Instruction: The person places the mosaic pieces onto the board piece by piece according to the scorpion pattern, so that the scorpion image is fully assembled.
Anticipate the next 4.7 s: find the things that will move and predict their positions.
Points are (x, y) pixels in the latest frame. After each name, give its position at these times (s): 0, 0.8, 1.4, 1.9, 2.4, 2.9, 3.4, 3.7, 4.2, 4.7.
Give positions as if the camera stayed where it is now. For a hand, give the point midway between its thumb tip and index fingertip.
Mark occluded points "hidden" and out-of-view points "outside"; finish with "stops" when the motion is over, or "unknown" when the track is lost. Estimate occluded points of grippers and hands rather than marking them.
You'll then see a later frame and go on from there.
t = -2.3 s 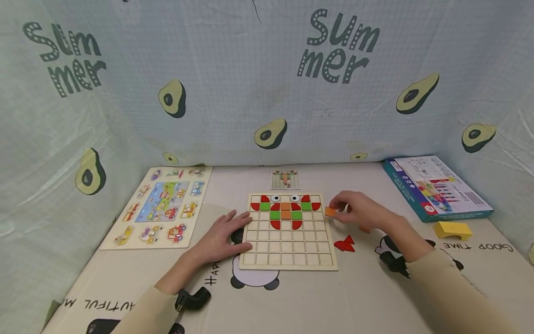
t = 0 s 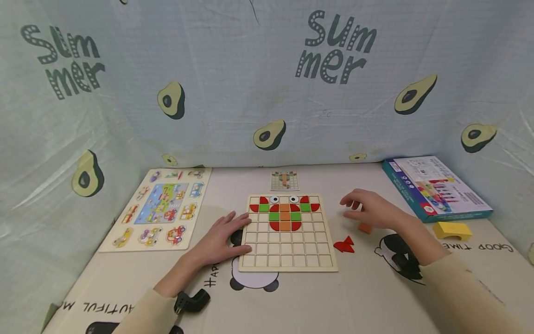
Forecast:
orange square tile: (365, 227) (366, 227) (363, 224) (335, 219) (304, 221) (288, 233) stops
right hand: (338, 211) (358, 229) (359, 227) (332, 221) (300, 223) (283, 235) (280, 239) (280, 238) (293, 228) (322, 229)

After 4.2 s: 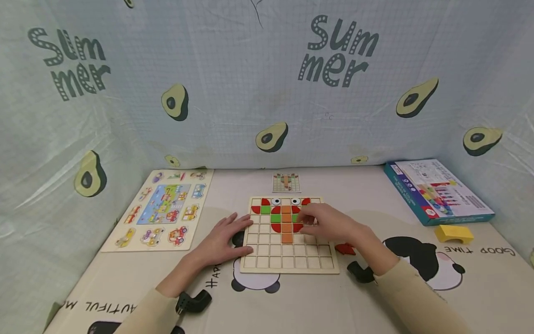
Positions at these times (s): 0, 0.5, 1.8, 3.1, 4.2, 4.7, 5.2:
red quarter-circle tile: (340, 249) (340, 249) (340, 246) (341, 240) (306, 241) (289, 250) (287, 248)
right hand: (295, 229) (324, 230) (336, 248) (338, 243) (304, 245) (287, 253) (285, 251)

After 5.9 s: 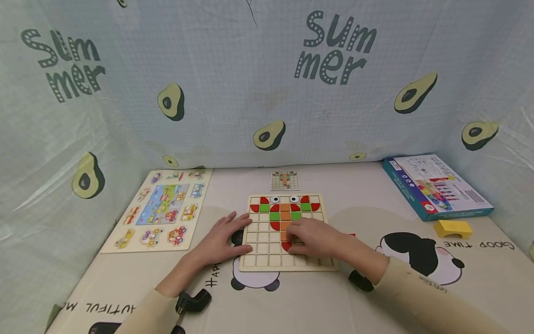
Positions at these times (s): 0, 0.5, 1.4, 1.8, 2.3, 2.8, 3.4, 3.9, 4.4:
red triangle tile: (352, 235) (352, 235) (352, 235) (352, 235) (352, 235) (350, 236) (325, 237) (302, 247) (299, 248)
right hand: (285, 249) (287, 248) (325, 223) (341, 228) (347, 236) (346, 239) (322, 239) (299, 250) (296, 251)

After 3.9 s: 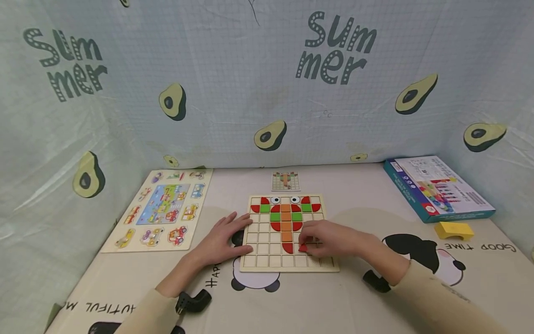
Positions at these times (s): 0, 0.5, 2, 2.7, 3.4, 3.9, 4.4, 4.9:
right hand: (300, 251) (296, 252) (297, 252) (306, 242) (336, 241) (350, 250) stops

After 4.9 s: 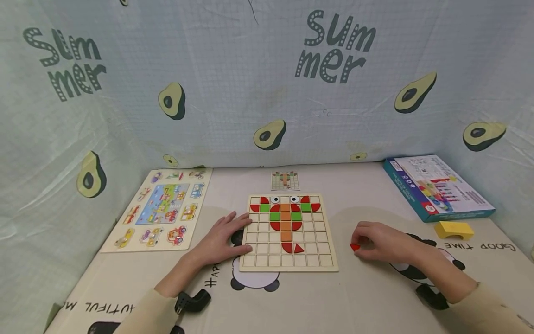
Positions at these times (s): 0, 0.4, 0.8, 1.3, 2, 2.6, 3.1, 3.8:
red triangle tile: (355, 247) (341, 242) (314, 249) (301, 261) stops
right hand: (349, 250) (335, 246) (311, 254) (297, 263) (296, 261) unknown

